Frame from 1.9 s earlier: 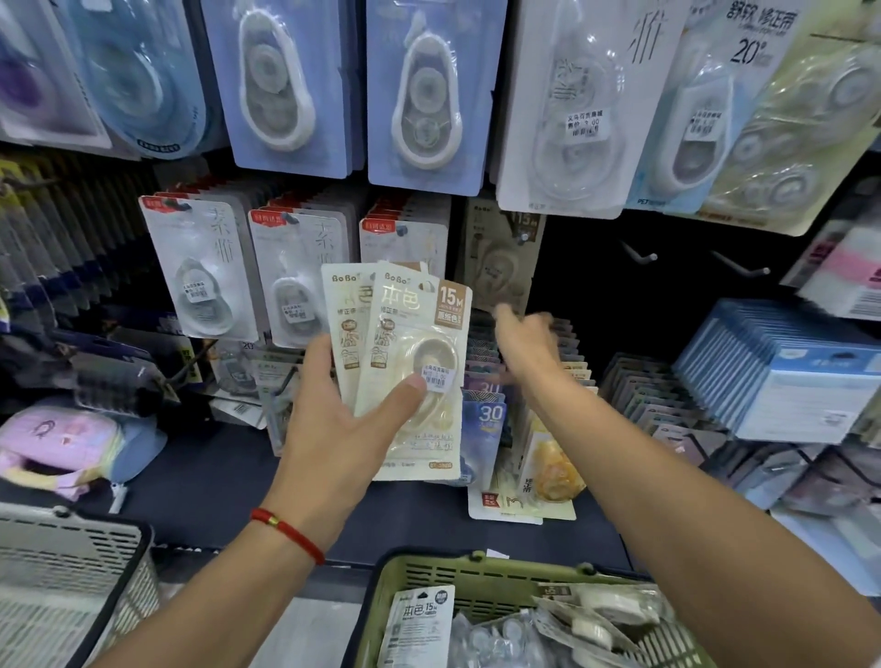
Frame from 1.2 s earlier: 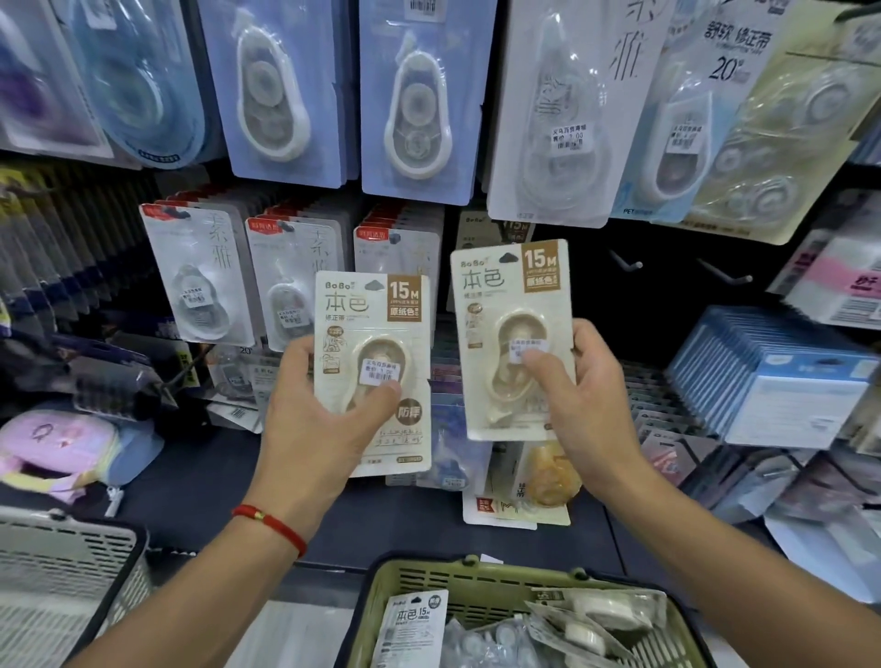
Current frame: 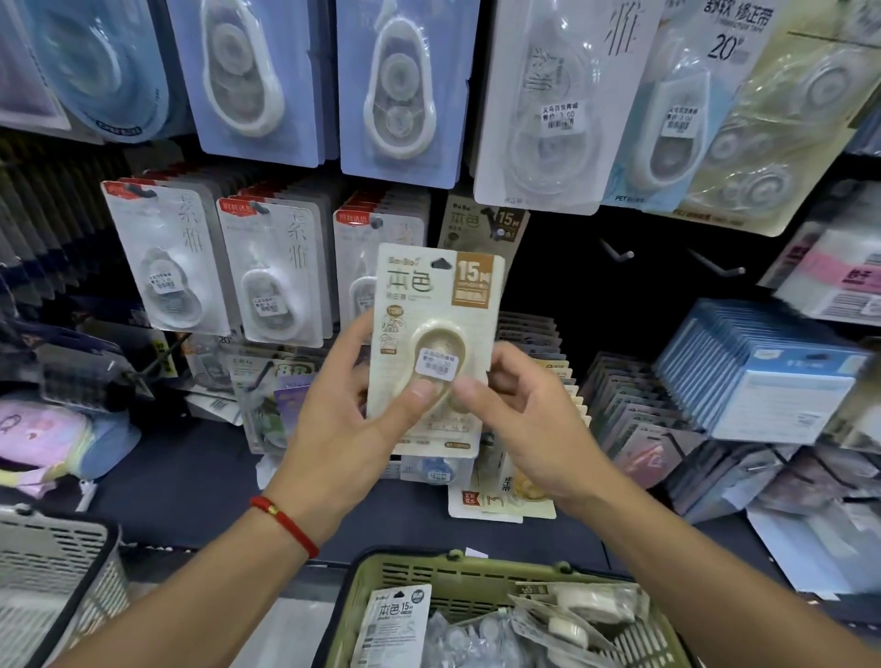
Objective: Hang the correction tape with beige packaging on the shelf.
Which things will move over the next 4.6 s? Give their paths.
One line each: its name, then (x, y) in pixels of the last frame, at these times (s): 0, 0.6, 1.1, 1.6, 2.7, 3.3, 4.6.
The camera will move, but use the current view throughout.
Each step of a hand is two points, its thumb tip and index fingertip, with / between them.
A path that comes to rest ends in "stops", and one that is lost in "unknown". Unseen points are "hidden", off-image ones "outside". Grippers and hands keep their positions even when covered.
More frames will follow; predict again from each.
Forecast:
beige correction tape pack: (434, 351) (498, 322) (486, 274) (475, 254) (461, 245) stops
beige correction tape pack: hidden hidden hidden hidden hidden (468, 635) (435, 575)
left hand: (440, 379)/(404, 304) (457, 415)/(437, 323) (393, 383)/(395, 320) (397, 406)/(392, 317) outside/(492, 649) (477, 628)/(466, 597) (494, 619)/(481, 590)
right hand: (455, 376)/(448, 364) (523, 323)/(511, 330) (502, 290)/(505, 299) (473, 333)/(455, 286) (609, 655)/(584, 650) (640, 610)/(617, 594) (551, 565)/(541, 587)

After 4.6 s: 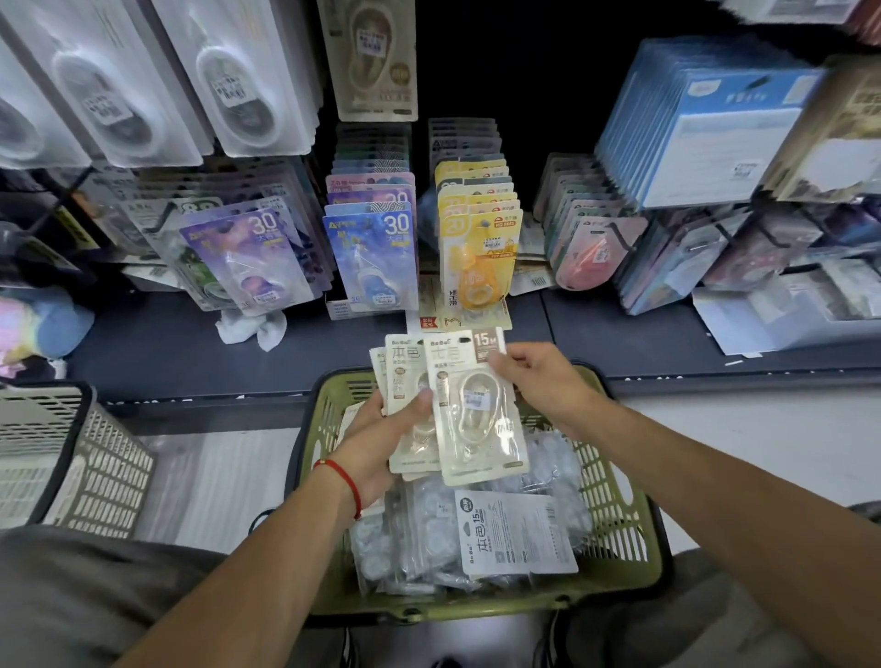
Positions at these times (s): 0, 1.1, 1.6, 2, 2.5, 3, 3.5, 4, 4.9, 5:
beige correction tape pack: (515, 532) (515, 350) (440, 121) (348, 37) (347, 45) (356, 47) outside outside hidden hidden
beige correction tape pack: (475, 406) (415, 376) (311, 158) (167, 123) (170, 126) (145, 109) (266, 136) (302, 25) outside outside
beige correction tape pack: (409, 399) (354, 338) (186, 45) outside outside outside (113, 10) (166, 76) (130, 77) (151, 80)
beige correction tape pack: (380, 375) (329, 326) (171, 75) outside (6, 40) outside (155, 69) (111, 59) (82, 75) (111, 84)
left hand: (434, 398)/(428, 383) (413, 365)/(373, 335) (322, 168)/(230, 91) (217, 152)/(70, 56) (220, 155)/(86, 63) (185, 138)/(57, 50) (312, 167)/(219, 92) (258, 134)/(179, 76) (229, 137)/(144, 87) (245, 144)/(169, 91)
right hand: (488, 353)/(481, 372) (537, 323)/(510, 334) (451, 128)/(449, 106) (376, 40)/(375, 30) (373, 53)/(387, 58) (369, 44)/(392, 69) (367, 135)/(363, 164) (366, 81)/(378, 79) (399, 140)/(413, 156) (376, 157)/(374, 172)

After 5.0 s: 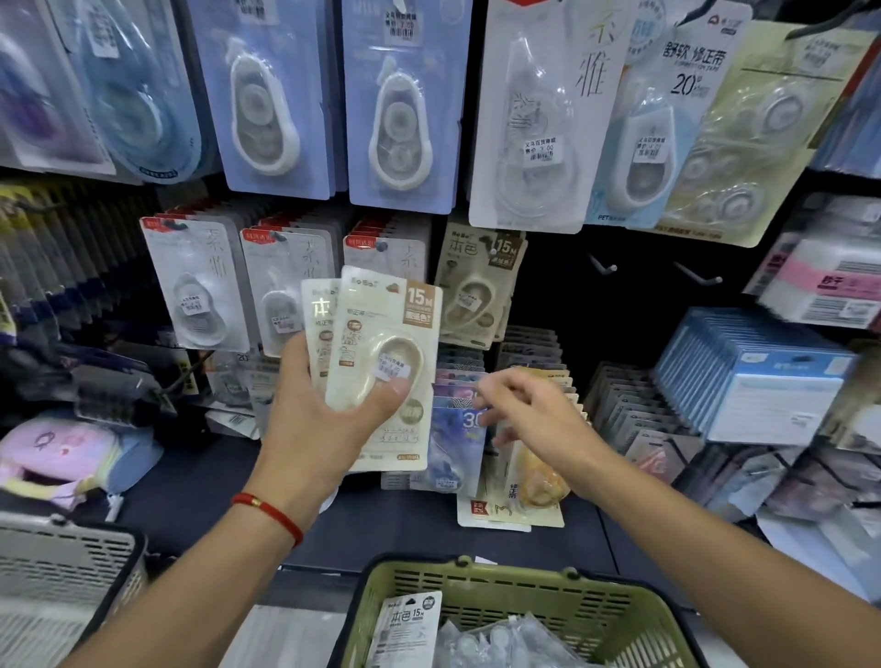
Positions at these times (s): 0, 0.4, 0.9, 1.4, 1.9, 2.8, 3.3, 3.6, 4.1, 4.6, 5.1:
beige correction tape pack: (388, 369) (428, 383) (495, 334) (481, 292) (478, 240) (478, 240) hidden hidden hidden hidden hidden
beige correction tape pack: (319, 331) (363, 342) (377, 376) (393, 373) (493, 351) (495, 332) (484, 298) stops
beige correction tape pack: hidden hidden hidden hidden hidden hidden hidden hidden hidden (407, 647) (431, 572)
beige correction tape pack: (406, 632) (406, 632) (406, 632) (406, 632) (406, 632) (406, 632) (406, 632) (406, 632) outside (388, 627) (375, 539)
left hand: (407, 385)/(352, 334) (439, 393)/(386, 340) (373, 376)/(361, 336) (394, 383)/(379, 343) (458, 420)/(440, 336) (449, 418)/(439, 329) (405, 407)/(405, 341) (401, 420)/(400, 343) outside/(384, 633) outside/(377, 648) (444, 597)/(402, 541)
right hand: (481, 380)/(476, 389) (454, 407)/(455, 397) (518, 349)/(520, 337) (507, 321)/(522, 344) (507, 370)/(507, 352) (517, 348)/(508, 331) (499, 362)/(519, 325) (481, 371)/(468, 326) outside/(425, 618) outside/(420, 628) (433, 568)/(434, 548)

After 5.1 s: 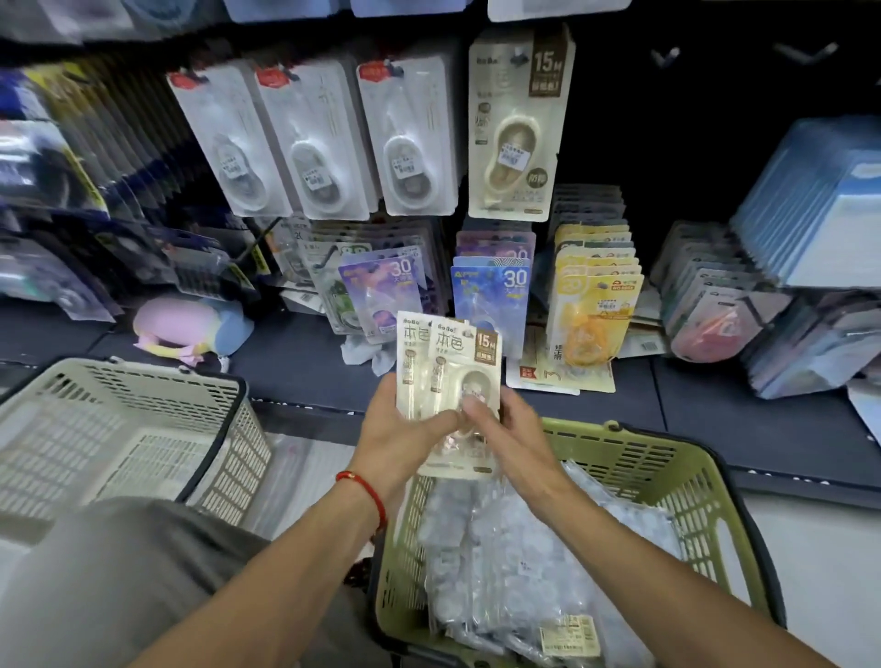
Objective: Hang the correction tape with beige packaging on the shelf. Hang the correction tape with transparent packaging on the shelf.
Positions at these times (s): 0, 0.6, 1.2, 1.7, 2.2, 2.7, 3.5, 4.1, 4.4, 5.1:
beige correction tape pack: (463, 399) (530, 157) (526, 99) (526, 99) hidden hidden hidden hidden hidden hidden
beige correction tape pack: (414, 375) (396, 189) (446, 206) (522, 186) (525, 164) (497, 153) stops
transparent correction tape pack: hidden hidden hidden hidden hidden hidden (507, 517) (467, 499) (440, 476) (487, 464)
left hand: (473, 417)/(437, 376) (401, 183)/(381, 162) (430, 202)/(398, 171) (493, 204)/(468, 122) (473, 241)/(468, 151) (477, 316)/(493, 270) (505, 541)/(498, 514) (479, 482)/(438, 451) (448, 466)/(425, 441) (497, 459)/(476, 432)
right hand: (463, 394)/(470, 386) (535, 154)/(551, 140) (513, 173)/(512, 176) (533, 148)/(535, 150) (528, 229)/(528, 156) (601, 328)/(581, 300) (517, 544)/(540, 530) (540, 522)/(536, 514) (508, 573)/(518, 540) (552, 486)/(564, 477)

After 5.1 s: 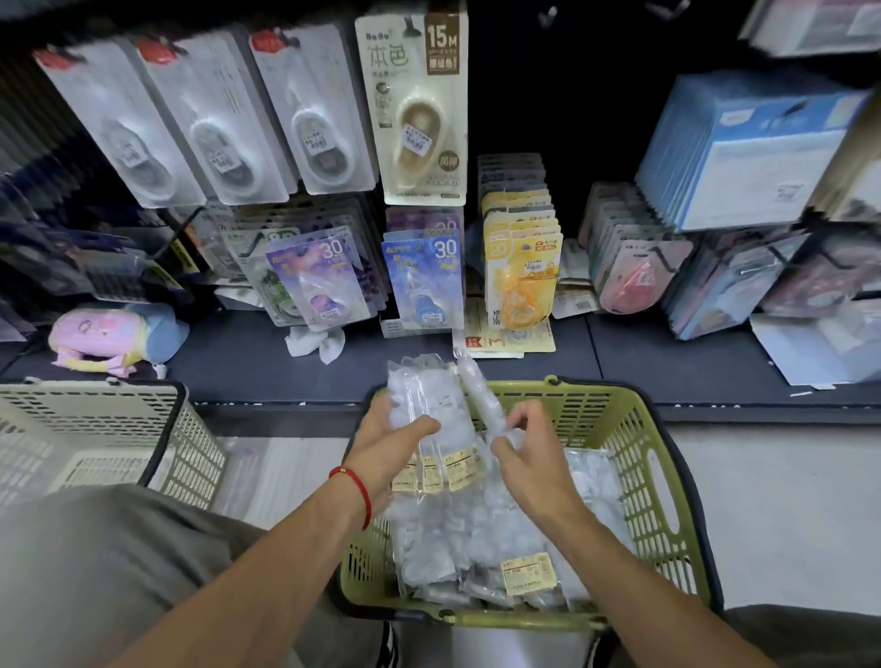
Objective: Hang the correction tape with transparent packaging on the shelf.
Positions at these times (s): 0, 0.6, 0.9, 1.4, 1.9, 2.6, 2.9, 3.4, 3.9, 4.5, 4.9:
transparent correction tape pack: (479, 393) (505, 186) (582, 68) (564, 44) outside outside outside outside hidden hidden hidden
transparent correction tape pack: (434, 427) (436, 209) (457, 181) (436, 164) (453, 175) (545, 132) (554, 105) (551, 112) outside stops
transparent correction tape pack: hidden hidden hidden hidden hidden (428, 142) (430, 152) (427, 148) (457, 162) (562, 87) (553, 96)
left hand: (442, 421)/(422, 400) (500, 233)/(465, 193) (481, 188)/(452, 156) (455, 181)/(427, 129) (470, 189)/(442, 144) (448, 180)/(428, 137) (451, 180)/(429, 140) (442, 176)/(421, 140) (481, 203)/(452, 180) (444, 224)/(442, 162) (438, 214)/(435, 153)
right hand: (498, 440)/(507, 429) (509, 254)/(514, 226) (570, 178)/(581, 132) (565, 130)/(568, 98) (511, 193)/(506, 195) (571, 151)/(562, 156) (583, 116)/(570, 117) (580, 116)/(561, 126) (477, 213)/(485, 235) (582, 114)/(569, 122) (589, 119)/(561, 132)

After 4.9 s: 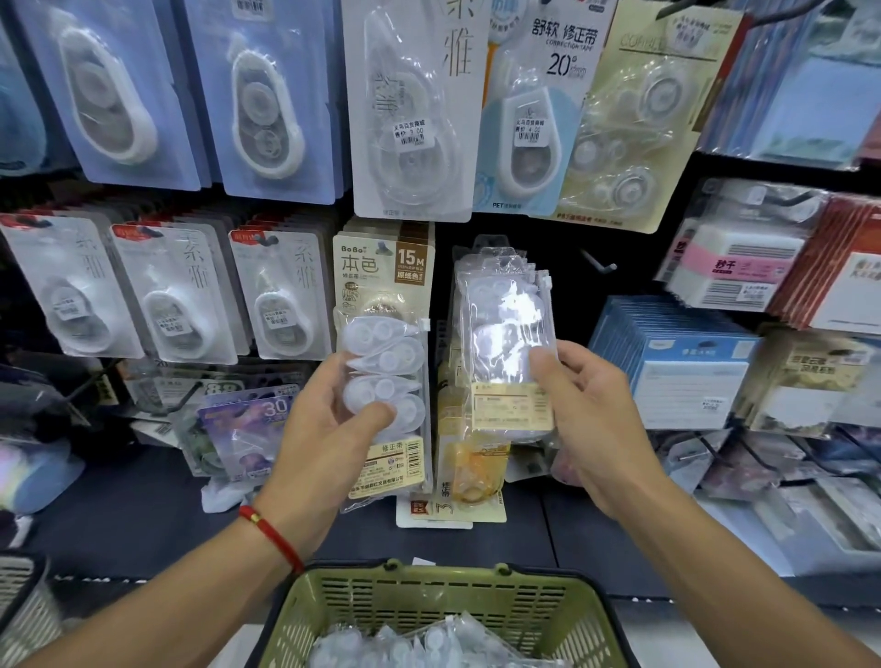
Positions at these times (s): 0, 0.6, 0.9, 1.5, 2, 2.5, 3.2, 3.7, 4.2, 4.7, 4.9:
transparent correction tape pack: (507, 351) (478, 269) (478, 269) hidden hidden hidden hidden hidden hidden hidden hidden
transparent correction tape pack: (384, 402) (475, 379) (509, 355) (487, 310) (476, 270) (474, 307) stops
transparent correction tape pack: hidden hidden hidden hidden hidden hidden (483, 648) (404, 664) (422, 632) (415, 618) (390, 615)
transparent correction tape pack: hidden hidden hidden hidden hidden hidden hidden outside (559, 666) (426, 645) (404, 646)
left hand: (390, 412)/(394, 357) (453, 424)/(444, 361) (466, 429)/(456, 360) (400, 417)/(415, 352) (373, 421)/(402, 327) (400, 612)/(425, 587) outside/(439, 662) outside/(381, 616) outside/(401, 638) (426, 660)/(413, 645) outside/(391, 639)
right hand: (538, 347)/(514, 353) (487, 388)/(482, 387) (528, 352)/(513, 357) (513, 403)/(516, 349) (476, 341)/(474, 283) (493, 520)/(495, 537) outside outside outside/(554, 647) (436, 649)/(445, 640) outside

